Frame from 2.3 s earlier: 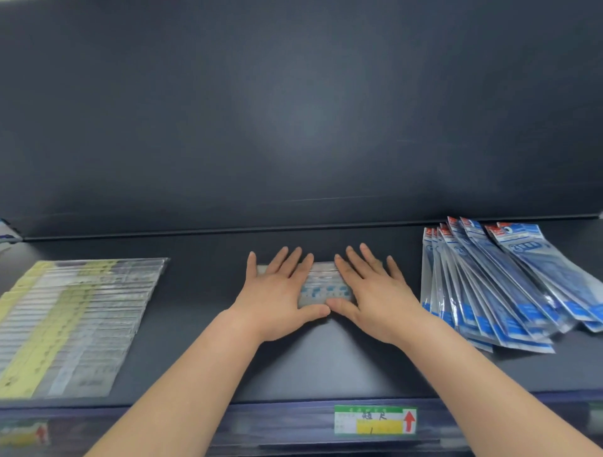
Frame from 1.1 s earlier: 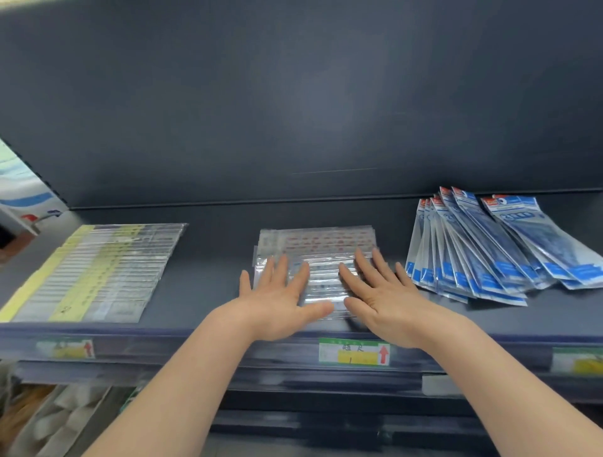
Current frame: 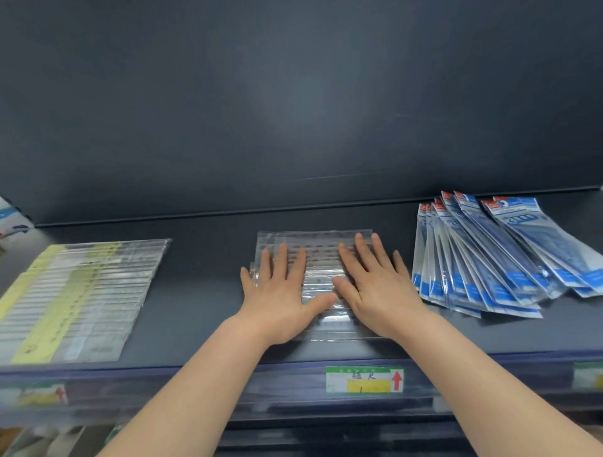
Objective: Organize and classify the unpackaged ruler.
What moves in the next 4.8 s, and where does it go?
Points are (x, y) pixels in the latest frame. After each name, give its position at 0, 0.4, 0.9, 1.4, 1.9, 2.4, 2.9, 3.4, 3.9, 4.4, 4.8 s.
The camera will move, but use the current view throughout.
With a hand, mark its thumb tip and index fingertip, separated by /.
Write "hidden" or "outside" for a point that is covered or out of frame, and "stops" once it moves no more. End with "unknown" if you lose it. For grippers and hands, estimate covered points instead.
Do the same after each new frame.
small bunch of blue set-square packs: (542, 242) (542, 242) (542, 242) (542, 242) (542, 242) (542, 242) (556, 239) (574, 247) (602, 235) outside outside
large stack of blue set-square packs: (464, 259) (464, 259) (464, 259) (464, 259) (464, 259) (464, 259) (513, 257) (526, 257) (513, 253) (493, 246) (493, 246)
left hand: (333, 294)/(303, 247) (334, 284)/(301, 238) (328, 263)/(304, 230) (321, 273)/(294, 236) (317, 265)/(300, 235) (402, 257)/(398, 223) (543, 256)/(479, 211) (584, 260)/(540, 217) (559, 264)/(528, 220) outside/(594, 227) (597, 224)/(567, 234)
right hand: (336, 275)/(341, 241) (333, 275)/(341, 241) (330, 250)/(331, 229) (336, 261)/(343, 233) (342, 263)/(347, 242) (448, 256)/(448, 244) (577, 244)/(588, 220) (599, 257)/outside outside outside outside/(602, 222)

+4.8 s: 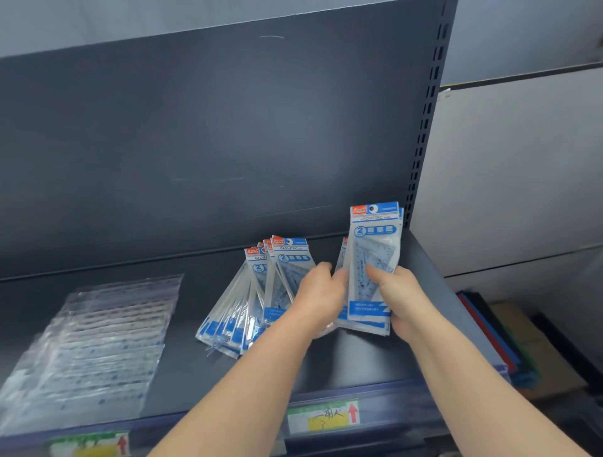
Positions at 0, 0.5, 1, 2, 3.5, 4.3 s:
small bunch of blue set-square packs: (373, 267) (373, 271) (344, 257) (369, 244) (310, 307) (390, 264)
large stack of blue set-square packs: (258, 296) (258, 296) (258, 296) (293, 273) (294, 258) (292, 272)
left hand: (339, 270)/(333, 277) (354, 275)/(363, 277) (339, 262)/(349, 251) (295, 253)/(287, 231) (305, 319)/(300, 286) (321, 258)/(316, 246)
right hand: (365, 269)/(360, 264) (375, 280)/(384, 253) (351, 271)/(357, 227) (376, 262)/(382, 228) (334, 304)/(322, 296) (386, 276)/(386, 273)

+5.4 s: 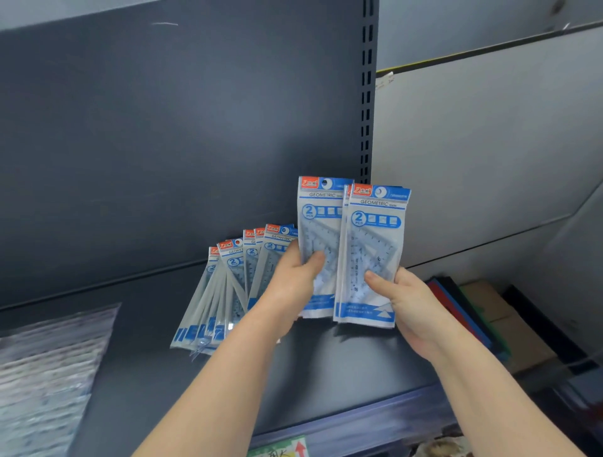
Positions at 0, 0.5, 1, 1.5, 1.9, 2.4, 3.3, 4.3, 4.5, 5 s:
small bunch of blue set-square packs: (369, 256) (329, 259) (325, 279) (258, 374) (260, 392) (262, 391) (262, 391) (253, 309) (247, 296) (235, 298)
large stack of blue set-square packs: (236, 290) (236, 290) (236, 290) (236, 290) (236, 290) (241, 288) (280, 231) (356, 218) (351, 220) (282, 287)
left hand: (321, 253)/(326, 239) (328, 272)/(316, 244) (334, 303)/(314, 266) (227, 387)/(211, 376) (224, 416)/(221, 359) (242, 289)/(221, 289) (276, 266)/(262, 239) (279, 326)/(265, 281) (277, 308)/(262, 270) (276, 324)/(267, 277)
right hand: (364, 274)/(358, 261) (331, 289)/(332, 254) (330, 310)/(329, 264) (271, 366)/(235, 327) (264, 403)/(250, 326) (263, 314)/(267, 280) (265, 276)/(268, 245) (325, 256)/(347, 237) (318, 266)/(336, 238) (287, 340)/(276, 294)

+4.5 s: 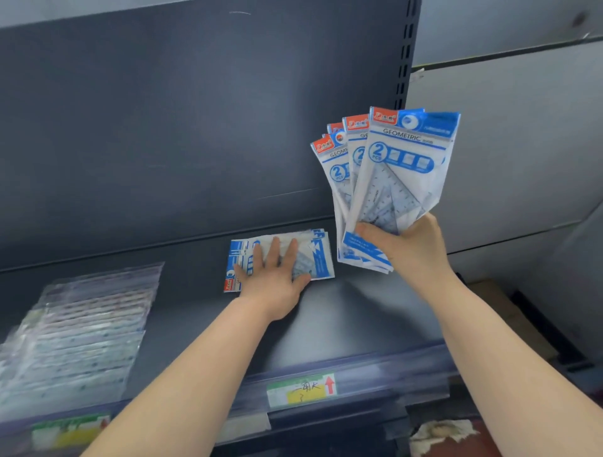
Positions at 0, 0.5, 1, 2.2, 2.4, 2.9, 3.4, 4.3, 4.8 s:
large stack of blue set-square packs: (388, 187) (324, 242) (321, 258) (286, 295) (282, 301) (295, 305) (291, 308) (275, 303) (283, 304)
left hand: (307, 273)/(293, 240) (317, 273)/(308, 236) (334, 284)/(323, 249) (286, 282)/(240, 212) (283, 328)/(278, 289) (287, 326)/(272, 292) (290, 327)/(280, 293) (260, 325)/(255, 292) (282, 325)/(276, 291)
right hand: (357, 225)/(370, 206) (323, 290)/(315, 251) (321, 300)/(327, 247) (300, 296)/(282, 260) (291, 317)/(276, 267) (306, 301)/(322, 238) (313, 269)/(301, 253) (343, 314)/(327, 256) (347, 264)/(332, 260)

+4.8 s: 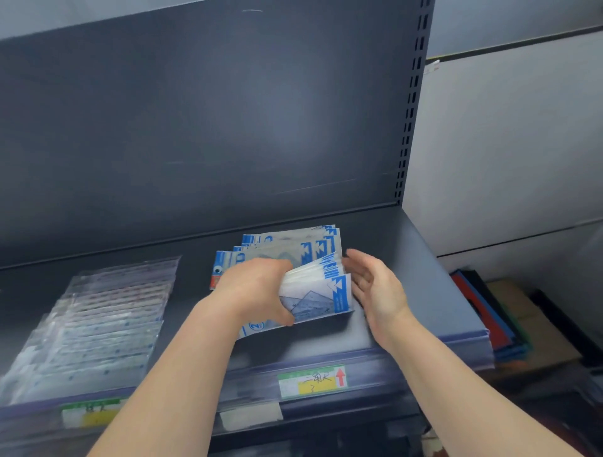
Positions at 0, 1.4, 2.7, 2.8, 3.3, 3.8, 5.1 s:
large stack of blue set-square packs: (294, 297) (297, 302) (303, 272) (304, 272) (303, 277) (304, 281) (303, 274)
left hand: (293, 317)/(288, 285) (294, 275)/(277, 248) (294, 290)/(293, 259) (287, 284)/(290, 255) (283, 297)/(287, 259) (296, 305)/(295, 265) (307, 322)/(302, 233)
right hand: (359, 259)/(343, 255) (315, 303)/(315, 278) (309, 292)/(312, 235) (309, 297)/(322, 220) (309, 300)/(342, 214) (326, 309)/(342, 219) (319, 316)/(326, 234)

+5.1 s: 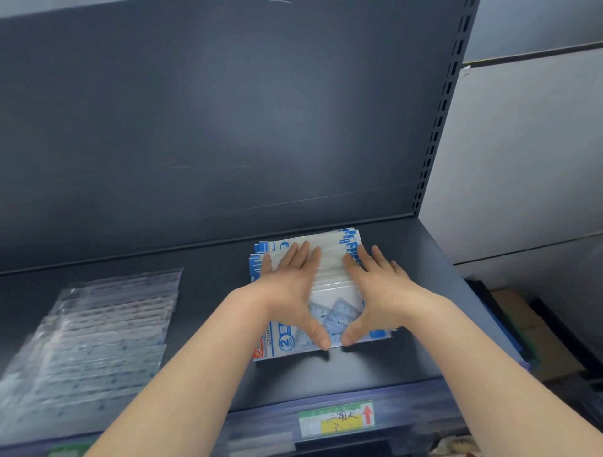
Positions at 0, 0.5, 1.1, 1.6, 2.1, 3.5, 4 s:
large stack of blue set-square packs: (320, 294) (322, 312) (327, 311) (325, 310) (327, 310) (336, 311) (335, 313)
left hand: (327, 348)/(318, 247) (334, 335)/(309, 247) (316, 267)/(282, 238) (303, 246)/(273, 224) (337, 282)/(328, 250) (358, 369)/(337, 290) (349, 359)/(341, 296)
right hand: (341, 342)/(345, 249) (330, 327)/(361, 246) (342, 264)/(369, 235) (340, 249)/(361, 224) (353, 265)/(365, 235) (379, 315)/(367, 301) (358, 320)/(357, 312)

